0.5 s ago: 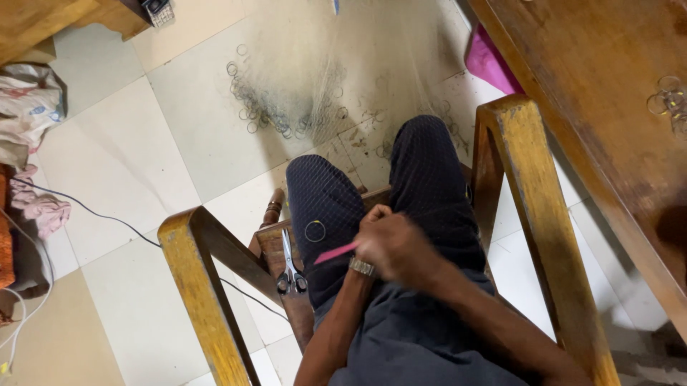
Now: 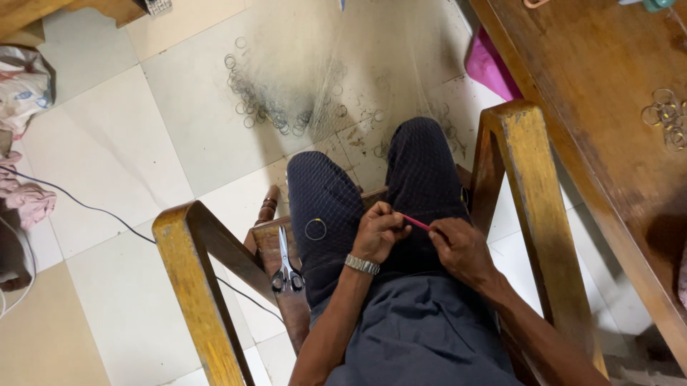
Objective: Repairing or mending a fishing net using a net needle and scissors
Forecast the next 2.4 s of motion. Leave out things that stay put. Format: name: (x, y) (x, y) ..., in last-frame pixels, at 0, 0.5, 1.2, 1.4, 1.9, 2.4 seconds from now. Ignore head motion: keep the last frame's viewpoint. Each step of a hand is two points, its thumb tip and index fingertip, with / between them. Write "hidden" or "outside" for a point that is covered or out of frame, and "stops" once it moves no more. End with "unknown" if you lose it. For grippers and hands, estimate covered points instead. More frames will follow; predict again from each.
pink net needle: (421, 225) (417, 234) (413, 231) (411, 229) (402, 227) (412, 194)
right hand: (427, 233)/(429, 227) (423, 242)/(422, 238) (417, 238)/(415, 235) (414, 235)/(412, 233) (416, 217)/(415, 211) (411, 180)/(413, 182)

